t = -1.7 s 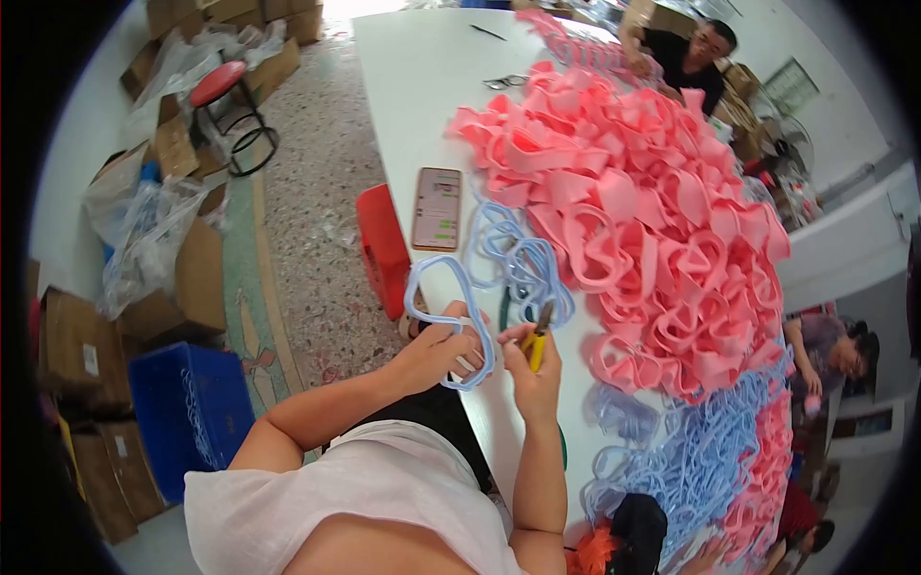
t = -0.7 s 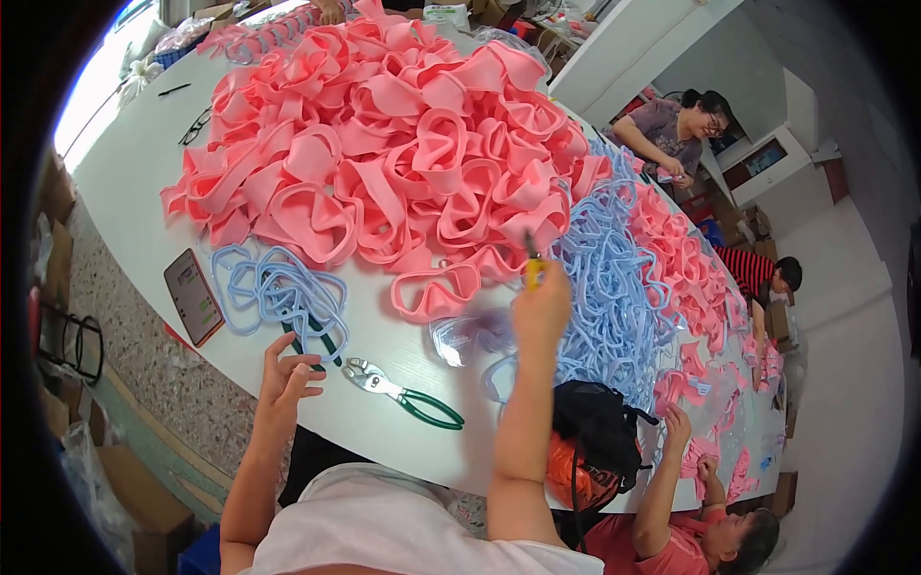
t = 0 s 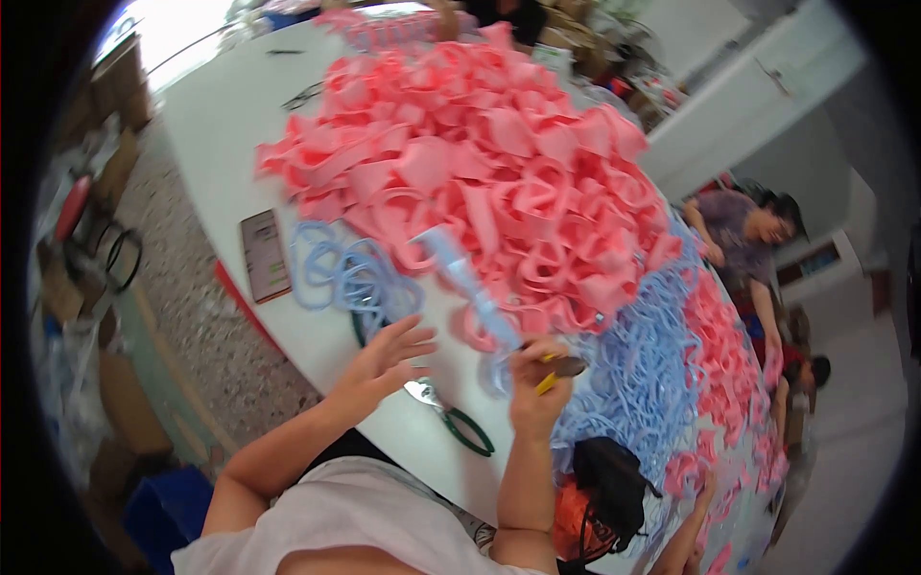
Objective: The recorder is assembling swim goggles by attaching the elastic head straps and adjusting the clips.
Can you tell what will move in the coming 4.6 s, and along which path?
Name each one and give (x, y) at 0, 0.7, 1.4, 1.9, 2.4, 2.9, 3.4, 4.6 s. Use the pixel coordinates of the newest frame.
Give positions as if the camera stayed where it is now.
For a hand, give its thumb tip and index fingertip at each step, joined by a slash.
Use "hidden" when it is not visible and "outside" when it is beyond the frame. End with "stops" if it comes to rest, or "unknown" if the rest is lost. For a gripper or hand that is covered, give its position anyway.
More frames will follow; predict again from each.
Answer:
yellow-handled cutters: (554, 372) (400, 355) (396, 346) (371, 365) (360, 365) (354, 365) (338, 368) (441, 343)
light blue goggle frame: (472, 295) (343, 377) (320, 375) (311, 372) (318, 376) (313, 377) (301, 384) (393, 334)
left hand: (413, 363)/(416, 318) (320, 360)/(367, 420) (285, 377)/(344, 324) (341, 377)/(346, 357) (346, 387)/(350, 369) (342, 388)/(344, 372) (327, 392)/(331, 388) (411, 341)/(412, 344)
right hand: (516, 360)/(535, 354) (410, 346)/(399, 326) (360, 364)/(365, 355) (370, 369)/(372, 348) (369, 378)/(365, 352) (367, 378)/(361, 351) (347, 376)/(346, 363) (447, 365)/(442, 341)

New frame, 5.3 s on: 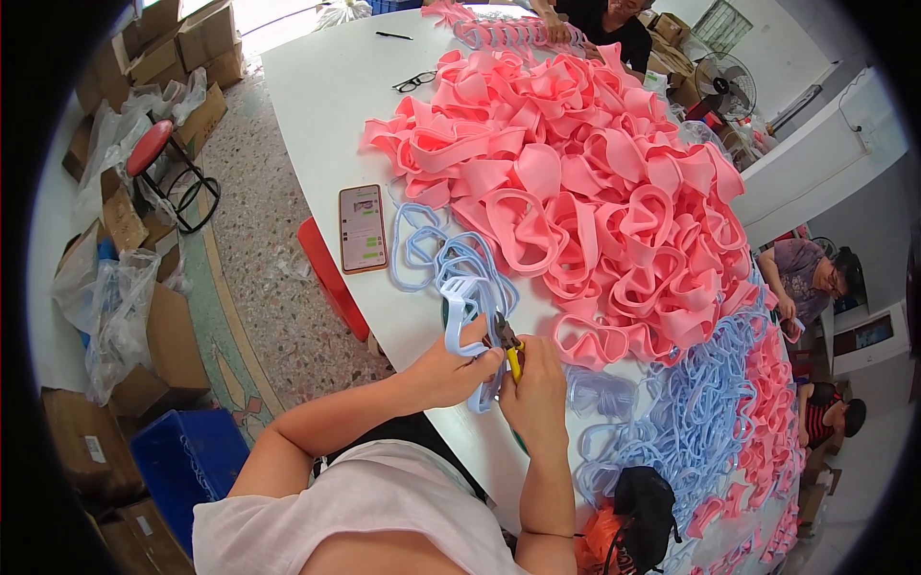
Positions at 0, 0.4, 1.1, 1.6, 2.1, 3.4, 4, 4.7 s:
yellow-handled cutters: (511, 349) (508, 348) (500, 352) (487, 346) (608, 349) (543, 408) (499, 360) (492, 365)
light blue goggle frame: (473, 336) (468, 338) (460, 347) (448, 343) (469, 268) hidden hidden hidden
light blue goggle frame: hidden hidden hidden hidden hidden (489, 382) (462, 345) (452, 359)
left hand: (495, 354)/(496, 340) (488, 357)/(492, 346) (477, 361)/(483, 345) (473, 356)/(480, 338) (461, 232)/(504, 269) (478, 369)/(517, 406) (472, 376)/(490, 353) (468, 382)/(475, 368)
right hand: (508, 368)/(518, 343) (505, 369)/(517, 344) (500, 367)/(510, 354) (490, 365)/(499, 351) (599, 365)/(609, 352) (551, 386)/(549, 371) (490, 384)/(504, 358) (489, 386)/(501, 366)

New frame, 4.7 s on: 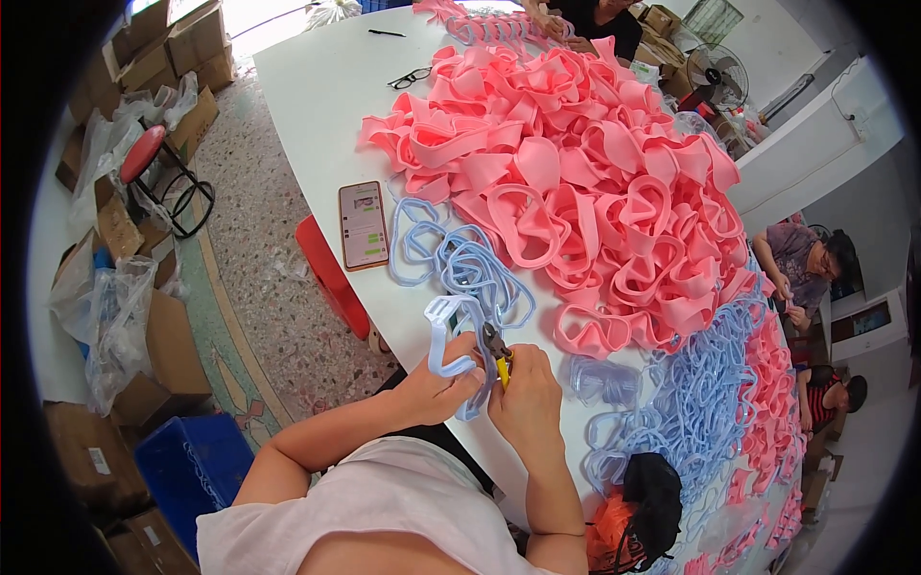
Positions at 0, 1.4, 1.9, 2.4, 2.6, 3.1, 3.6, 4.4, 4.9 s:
yellow-handled cutters: (499, 356) (658, 356) (565, 346) (558, 343) (555, 342) (550, 347) (546, 343) (544, 343) (738, 372)
light blue goggle frame: (460, 352) (488, 293) (533, 317) (522, 324) (518, 325) (505, 329) (498, 328) (502, 330) (492, 268)
left hand: (477, 374)/(483, 360) (499, 271)/(524, 290) (544, 339)/(541, 349) (540, 348)/(550, 339) (538, 347)/(551, 331) (529, 350)/(543, 342) (523, 351)/(541, 336) (524, 352)/(538, 333) (472, 239)/(520, 293)
right hand: (498, 377)/(509, 357) (640, 361)/(644, 355) (554, 369)/(570, 347) (549, 367)/(567, 343) (548, 367)/(568, 342) (550, 368)/(565, 353) (550, 370)/(566, 346) (548, 363)/(559, 354) (727, 372)/(734, 379)

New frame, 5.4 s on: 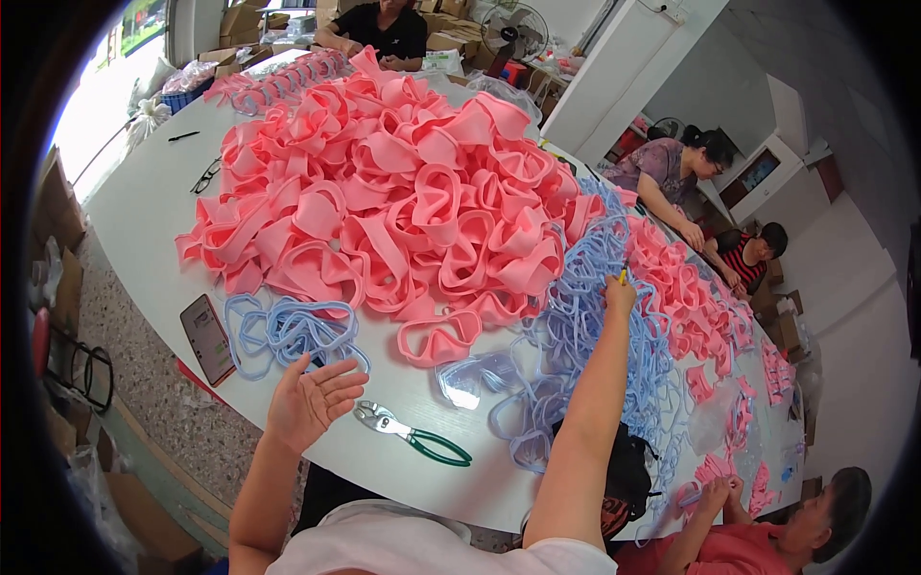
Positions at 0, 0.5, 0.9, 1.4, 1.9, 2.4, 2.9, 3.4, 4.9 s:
yellow-handled cutters: (623, 276) (645, 261) (669, 247) (376, 314) (398, 336) (372, 376) (362, 387) (364, 397) (613, 261)
light blue goggle frame: hidden (604, 260) (605, 218) (332, 370) (325, 366) (315, 400) (321, 414) (325, 425) (307, 306)
left hand: (302, 350)/(352, 361) (294, 363)/(334, 364) (316, 369)/(357, 367) (293, 378)/(367, 395) (302, 390)/(247, 337) (315, 416)/(260, 360) (327, 427)/(280, 371) (329, 434)/(286, 382) (284, 335)/(258, 297)
right hand: (608, 274)/(612, 276) (624, 256)/(636, 250) (636, 239)/(646, 217) (365, 349)/(342, 326) (376, 356)/(365, 344) (381, 391)/(374, 358) (382, 400)/(367, 372) (381, 404)/(376, 392) (601, 270)/(613, 273)

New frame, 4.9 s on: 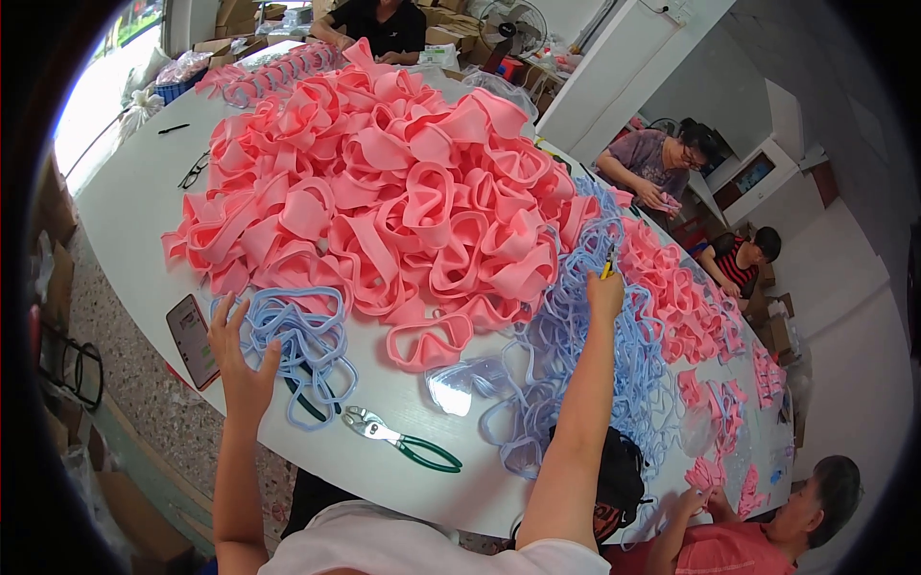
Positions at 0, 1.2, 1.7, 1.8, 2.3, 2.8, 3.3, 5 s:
yellow-handled cutters: (609, 264) (338, 406) (357, 388) (355, 386) (354, 386) (357, 383) (466, 318) (411, 373)
light blue goggle frame: hidden (286, 412) (281, 419) (283, 419) (284, 419) (301, 418) (277, 326) (272, 328)
left hand: (271, 340)/(243, 301) (311, 434)/(287, 388) (247, 395)/(262, 362) (252, 395)/(267, 362) (248, 398)/(271, 363) (261, 390)/(278, 364) (230, 318)/(246, 297) (344, 382)/(328, 341)
right hand: (596, 274)/(608, 277) (314, 432)/(312, 416) (375, 404)/(366, 375) (374, 405)/(366, 375) (374, 405)/(363, 376) (379, 396)/(373, 385) (467, 336)/(470, 325) (382, 370)/(391, 362)

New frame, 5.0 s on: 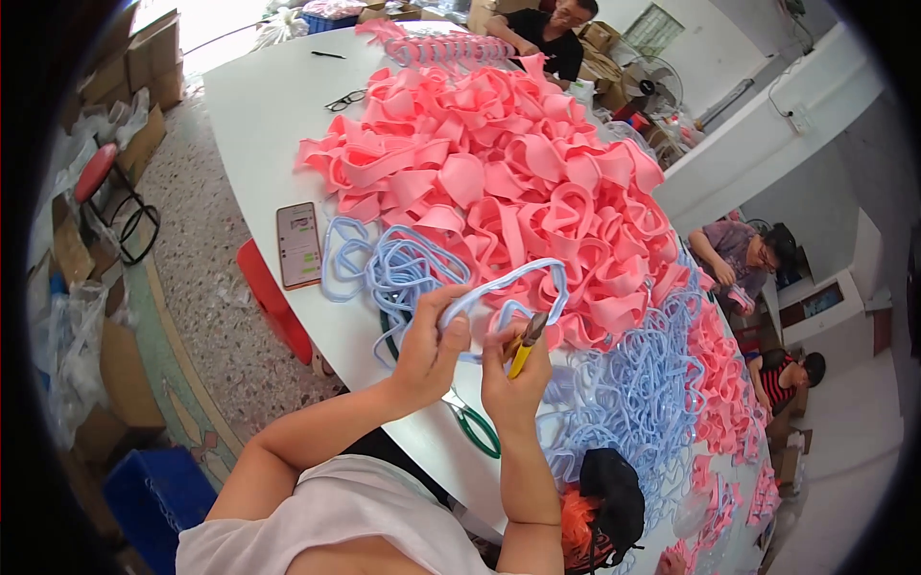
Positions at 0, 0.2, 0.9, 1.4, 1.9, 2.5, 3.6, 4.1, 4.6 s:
yellow-handled cutters: (525, 345) (512, 346) (497, 344) (492, 350) (484, 358) (588, 327) (717, 365) (715, 358) (740, 360)
light blue goggle frame: (507, 295) (464, 321) (459, 364) (456, 369) (452, 378) (439, 301) (441, 281) stops
light blue goggle frame: hidden hidden hidden hidden hidden hidden hidden (676, 336) (680, 358)
left hand: (474, 329)/(470, 291) (426, 297)/(432, 290) (430, 315)/(437, 319) (432, 322)/(439, 325) (434, 330)/(436, 335) (410, 255)/(417, 270) (430, 279)/(435, 260) (426, 306)/(435, 283) (412, 305)/(420, 284)
right hand: (501, 334)/(512, 330) (512, 353)/(521, 332) (522, 357)/(521, 332) (514, 355)/(517, 343) (505, 364)/(505, 357) (586, 341)/(593, 331) (699, 360)/(704, 370) (704, 350)/(701, 355) (729, 353)/(731, 355)

